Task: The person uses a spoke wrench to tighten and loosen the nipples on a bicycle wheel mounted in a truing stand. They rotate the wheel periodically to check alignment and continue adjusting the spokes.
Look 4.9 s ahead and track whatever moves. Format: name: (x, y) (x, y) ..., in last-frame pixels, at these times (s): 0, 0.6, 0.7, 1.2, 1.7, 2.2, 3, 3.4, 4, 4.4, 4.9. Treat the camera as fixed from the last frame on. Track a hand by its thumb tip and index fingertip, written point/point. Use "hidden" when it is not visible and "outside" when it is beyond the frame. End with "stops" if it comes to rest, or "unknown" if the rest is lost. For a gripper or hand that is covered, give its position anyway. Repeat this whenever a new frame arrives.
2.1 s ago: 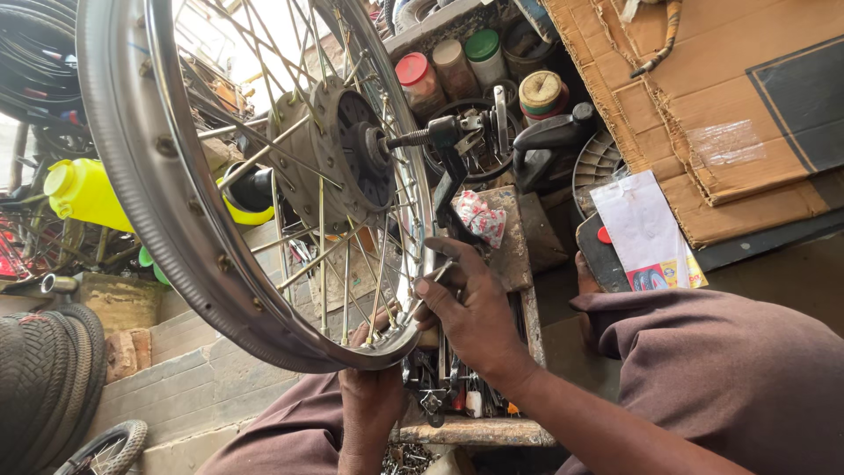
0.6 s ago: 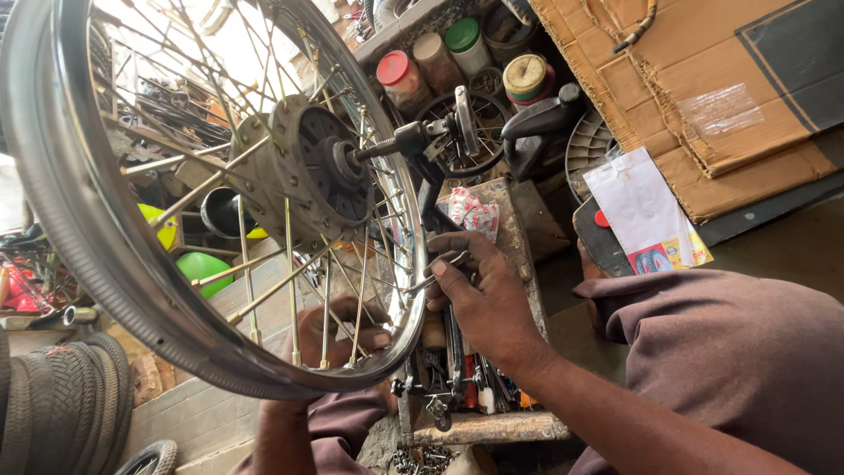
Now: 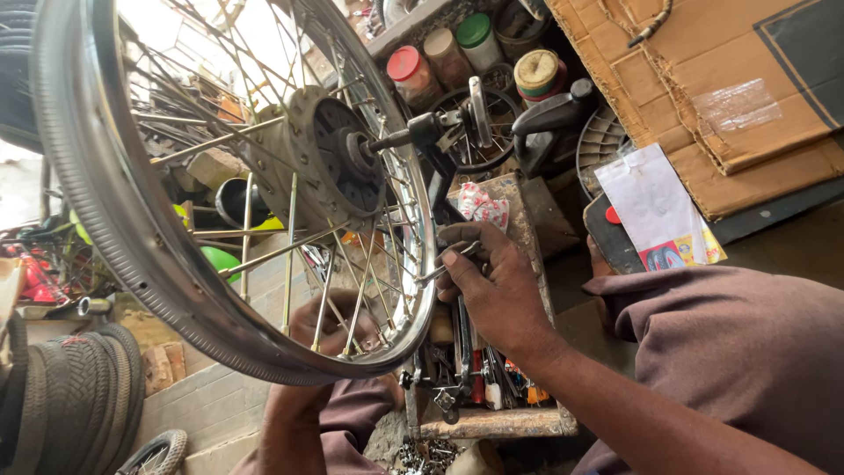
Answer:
small metal spoke wrench: (446, 265) (447, 265) (446, 265) (441, 273) (423, 310) (422, 313) (441, 276) (427, 308) (441, 286) (437, 298) (442, 298)
left hand: (374, 321)/(371, 294) (391, 316)/(385, 299) (375, 311)/(389, 299) (397, 312)/(412, 307) (397, 334)/(396, 313) (407, 353)/(400, 325) (412, 338)/(406, 310) (410, 341)/(398, 313) (348, 350)/(393, 309) (365, 340)/(394, 312) (413, 342)/(401, 317)
right hand: (448, 255)/(441, 240) (446, 255)/(442, 242) (447, 256)/(442, 244) (443, 262)/(440, 245) (426, 295)/(420, 286) (439, 284)/(425, 283) (444, 253)/(439, 252) (441, 275)/(429, 278) (452, 266)/(445, 265) stops

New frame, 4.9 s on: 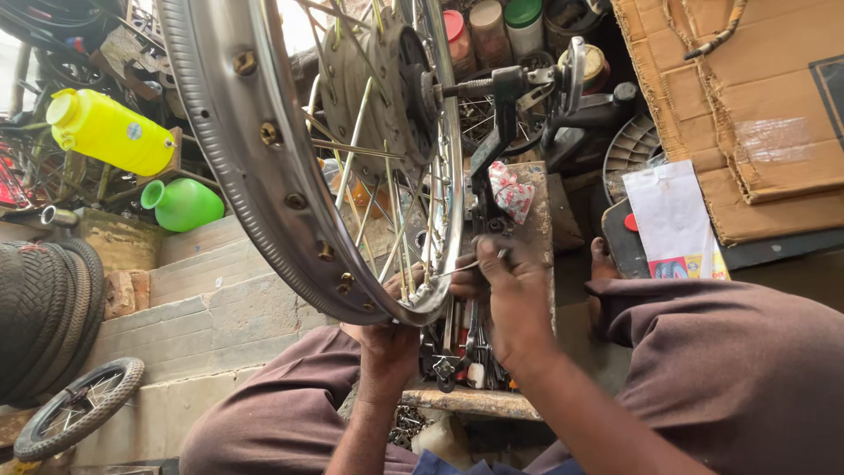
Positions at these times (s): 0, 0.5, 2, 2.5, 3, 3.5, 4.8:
small metal spoke wrench: (467, 267) (473, 259) (459, 258) (455, 262) (450, 268) (429, 288) (435, 273)
left hand: (422, 307)/(415, 279) (421, 306)/(418, 279) (418, 298)/(411, 276) (418, 304)/(408, 279) (413, 306)/(412, 282) (405, 316)/(396, 281) (402, 315)/(383, 280)
right hand: (487, 237)/(476, 237) (485, 233)/(480, 233) (470, 250)/(468, 252) (464, 260)/(465, 252) (451, 271)/(449, 261) (435, 284)/(436, 271) (462, 242)/(439, 244)

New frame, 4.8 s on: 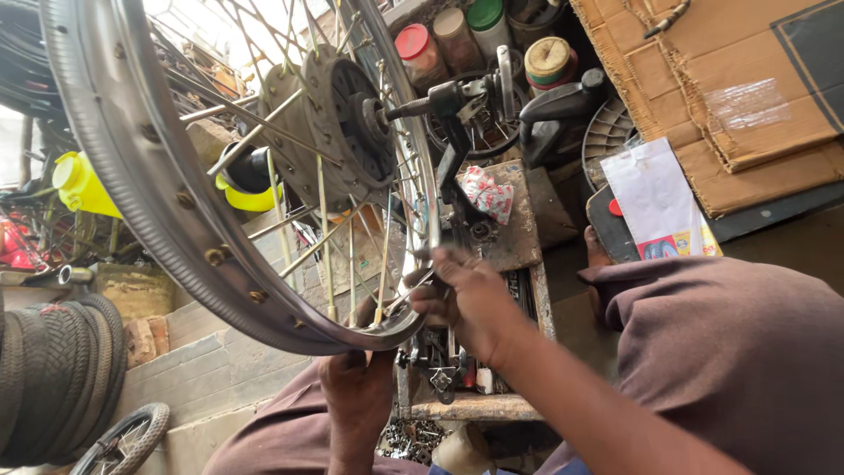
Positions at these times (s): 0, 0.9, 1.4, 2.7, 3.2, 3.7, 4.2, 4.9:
small metal spoke wrench: (414, 289) (418, 277) (427, 268) (414, 290) (406, 306) (389, 319) (409, 301) (411, 294)
left hand: (392, 333)/(369, 301) (393, 332)/(377, 299) (389, 341)/(372, 312) (394, 334)/(374, 302) (396, 327)/(395, 319) stops
right hand: (436, 254)/(415, 259) (443, 254)/(431, 230) (430, 269)/(424, 229) (433, 262)/(420, 253) (414, 290)/(402, 282) (399, 321)/(393, 307) (420, 297)/(413, 283) (436, 270)/(428, 264)

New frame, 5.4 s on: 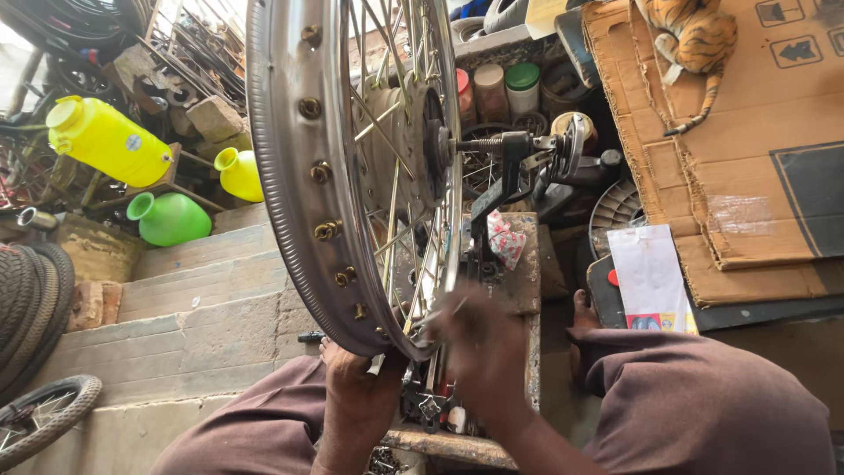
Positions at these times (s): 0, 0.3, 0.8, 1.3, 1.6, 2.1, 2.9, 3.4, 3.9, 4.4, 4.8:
small metal spoke wrench: (435, 314) (448, 303) (451, 298) (448, 300) (433, 315) (428, 311) (435, 316) (451, 302) (441, 308) stops
right hand: (443, 311)/(440, 300) (477, 290)/(471, 282) (482, 278)/(475, 269) (479, 277)/(473, 267) (438, 304)/(436, 292) (449, 279)/(440, 274) (457, 308)/(449, 300) (489, 275)/(471, 266) (474, 268)/(463, 264) (466, 276)/(444, 269) (464, 283)/(450, 270)

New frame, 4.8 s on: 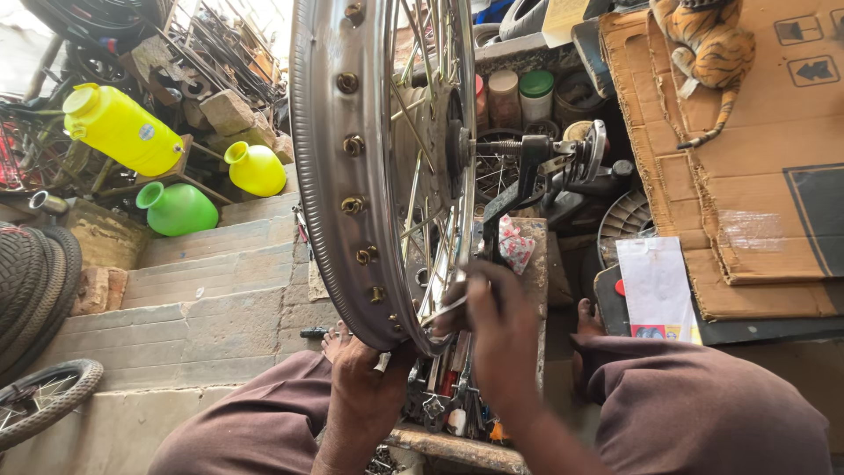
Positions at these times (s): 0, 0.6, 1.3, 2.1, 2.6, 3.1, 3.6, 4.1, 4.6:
small metal spoke wrench: (448, 307) (439, 310) (457, 302) (448, 306) (436, 327) (452, 310) (457, 307) stops
right hand: (476, 283)/(462, 270) (457, 284)/(445, 280) (489, 279)/(484, 271) (465, 285)/(459, 273) (443, 325)/(441, 315) (475, 306)/(473, 293) (483, 302)/(478, 293) (482, 302)/(480, 292) (477, 306)/(477, 293)

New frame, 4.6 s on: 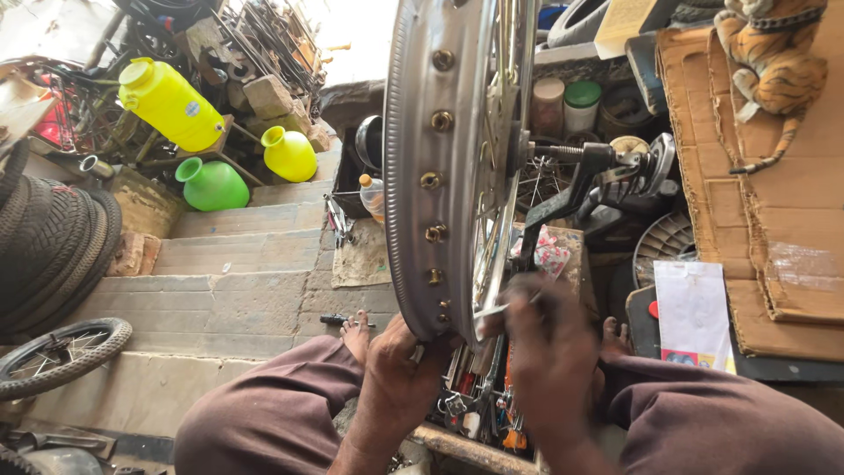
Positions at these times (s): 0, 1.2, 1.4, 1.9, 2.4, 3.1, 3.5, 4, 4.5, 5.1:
small metal spoke wrench: (497, 309) (501, 300) (504, 297) (505, 299) (505, 299) (500, 323) (509, 308) (510, 306) (518, 301) (497, 322)
right hand: (517, 309)/(517, 296) (517, 291)/(510, 284) (527, 275)/(524, 265) (522, 278)/(518, 268) (526, 274)/(524, 265) (493, 322)/(503, 307) (523, 309)/(519, 296) (519, 307)/(515, 296) (544, 295)/(535, 285) (495, 324)/(502, 311)

